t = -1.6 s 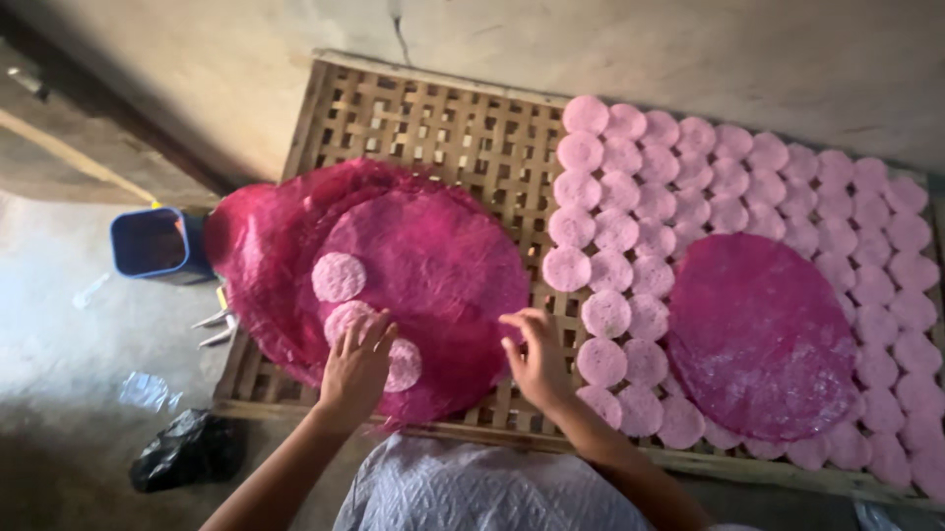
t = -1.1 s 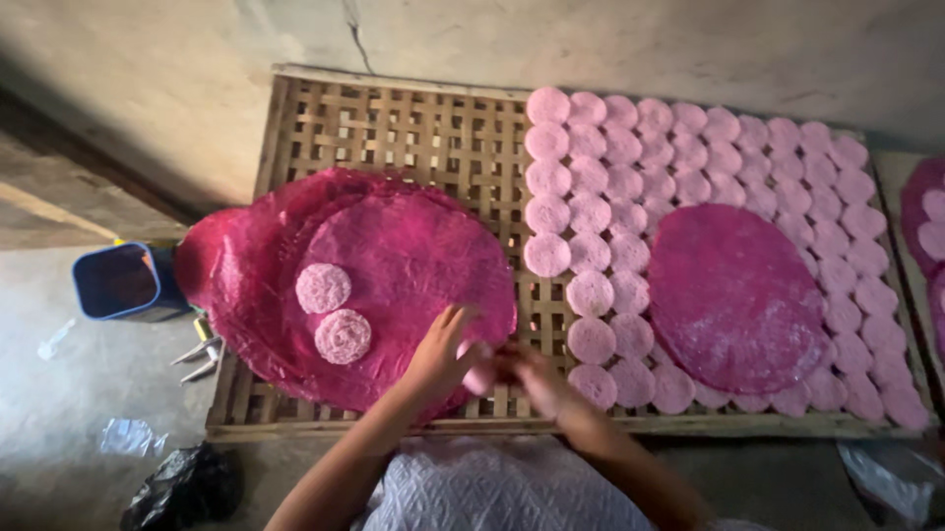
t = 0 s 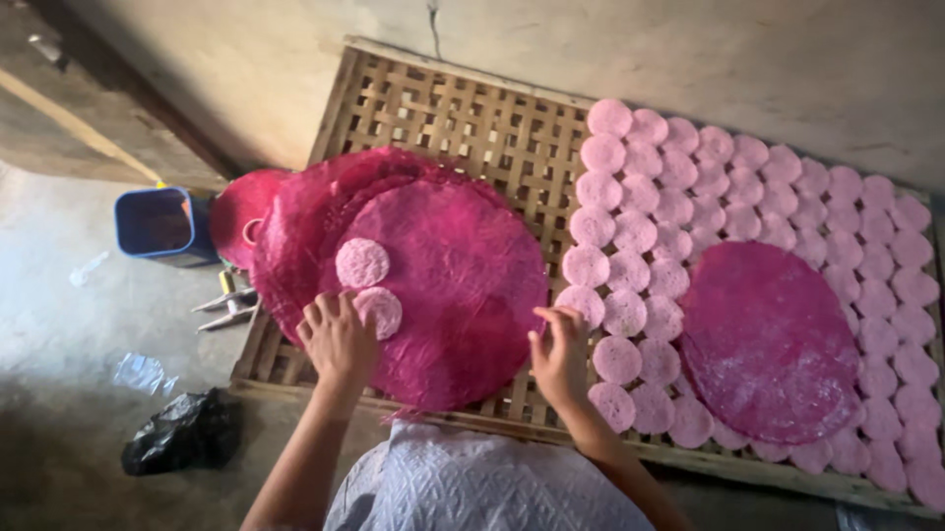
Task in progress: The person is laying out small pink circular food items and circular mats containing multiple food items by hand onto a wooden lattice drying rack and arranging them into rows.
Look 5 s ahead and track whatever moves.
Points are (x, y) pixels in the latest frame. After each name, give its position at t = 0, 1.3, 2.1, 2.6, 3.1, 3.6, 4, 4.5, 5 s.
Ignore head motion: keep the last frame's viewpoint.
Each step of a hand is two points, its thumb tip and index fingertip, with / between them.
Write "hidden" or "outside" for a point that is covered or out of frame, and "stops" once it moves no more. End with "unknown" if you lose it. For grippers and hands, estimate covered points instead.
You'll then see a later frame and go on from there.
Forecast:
small pink food disc: (375, 313) (588, 350) (582, 344) stops
small pink food disc: (362, 263) (362, 263) (506, 363) (566, 389) (577, 388) (564, 391) stops
round magenta mat: (442, 294) (442, 294) (442, 294) (442, 294) (442, 294) (439, 280) (437, 277) (402, 278) (777, 323)
left hand: (379, 309)/(359, 292) (541, 321)/(546, 305) (514, 397)/(515, 355) (558, 382)/(565, 358) (557, 359)/(556, 344) (342, 283)/(320, 257) (361, 268)/(336, 261) (352, 252)/(364, 257) (466, 234)/(464, 214)
right hand: (532, 330)/(539, 309) (601, 353)/(613, 330) (530, 361)/(508, 352) (586, 401)/(603, 375) (593, 383)/(614, 358) (527, 251)/(542, 248) (525, 253)/(537, 243) (656, 312)/(671, 297) (935, 376)/(911, 372)

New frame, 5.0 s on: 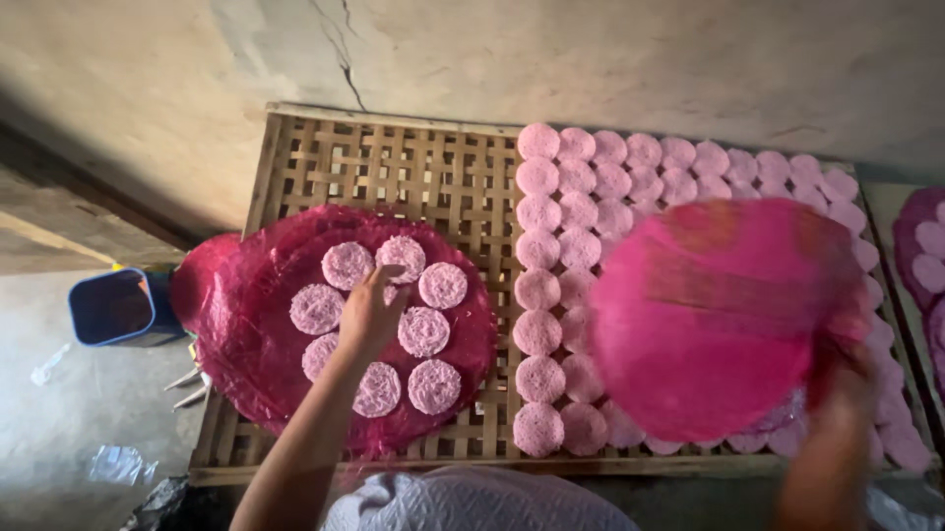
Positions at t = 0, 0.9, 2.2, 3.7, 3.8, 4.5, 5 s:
round magenta mat: (723, 317) (732, 344) stops
small pink food disc: (443, 285) (475, 298) (502, 142) stops
small pink food disc: (400, 260) (400, 260) (463, 189) (502, 178) stops
small pink food disc: (347, 265) (347, 265) (347, 265) (491, 211) (493, 211) stops
small pink food disc: hidden (385, 307) (385, 307) (385, 307) (381, 308) (478, 283) (492, 249)
left hand: (407, 288)/(402, 269) (482, 303)/(470, 294) (449, 182)/(457, 180) (391, 308)/(380, 275) (388, 310)/(377, 284) (358, 298)/(340, 282) (285, 334)/(274, 330)
right hand: (868, 344)/(848, 344) (484, 289)/(472, 295) (471, 188)/(468, 192) (502, 208)/(505, 195) (503, 206)/(505, 195) (484, 276)/(483, 269) (496, 252)/(499, 225)

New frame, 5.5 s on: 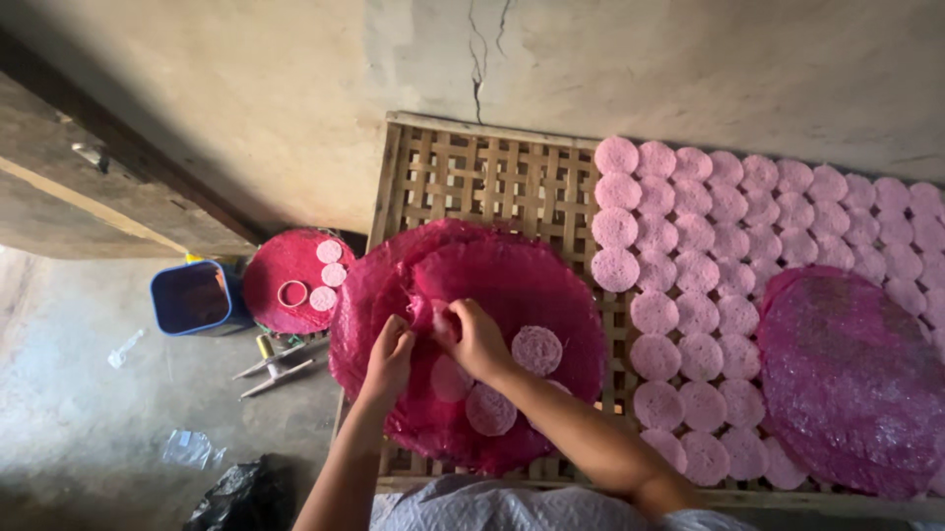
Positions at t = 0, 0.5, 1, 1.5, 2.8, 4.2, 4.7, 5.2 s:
small pink food disc: (443, 323) (603, 314) (613, 303) stops
small pink food disc: (536, 350) (536, 350) (536, 350) (499, 335) (614, 344) stops
small pink food disc: (551, 400) (551, 400) (551, 400) (551, 400) (514, 401) (614, 390) stops
small pink food disc: (492, 407) (492, 407) (492, 407) (492, 407) (492, 407) (472, 399) (549, 456) (601, 440)
round crimson mat: (480, 351) (454, 335) (453, 335) (452, 335) (465, 329) (486, 333) (492, 327) (492, 327)
left hand: (409, 332)/(408, 337) (373, 334)/(332, 318) (363, 332)/(336, 325) (498, 340)/(474, 311) (521, 393)/(509, 380) (460, 399)/(466, 379) (566, 469)/(557, 434) (583, 432)/(589, 410)
right hand: (439, 333)/(451, 315) (610, 311)/(614, 304) (620, 302)/(632, 283) (530, 367)/(534, 353) (579, 383)/(575, 371) (537, 402)/(516, 378) (555, 431)/(532, 441) (606, 449)/(606, 414)

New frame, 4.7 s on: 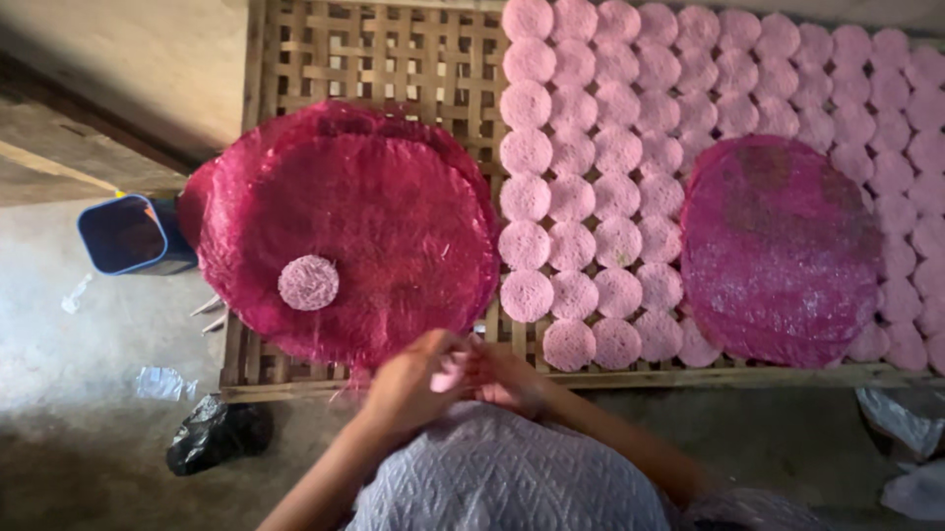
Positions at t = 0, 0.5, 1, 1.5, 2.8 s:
small pink food disc: (450, 370) (514, 348) (524, 344) (505, 357) hidden
small pink food disc: (309, 282) (309, 282) (309, 282) (309, 282) (471, 44)
round crimson mat: (372, 246) (372, 246) (372, 246) (340, 248) (348, 251)
left hand: (461, 381)/(453, 348) (497, 341)/(502, 319) (502, 334)/(510, 315) (378, 353)/(379, 331) (313, 291)/(318, 265)
right hand: (469, 344)/(449, 356) (523, 355)/(521, 321) (539, 342)/(542, 309) (357, 302)/(340, 285) (479, 35)/(479, 36)

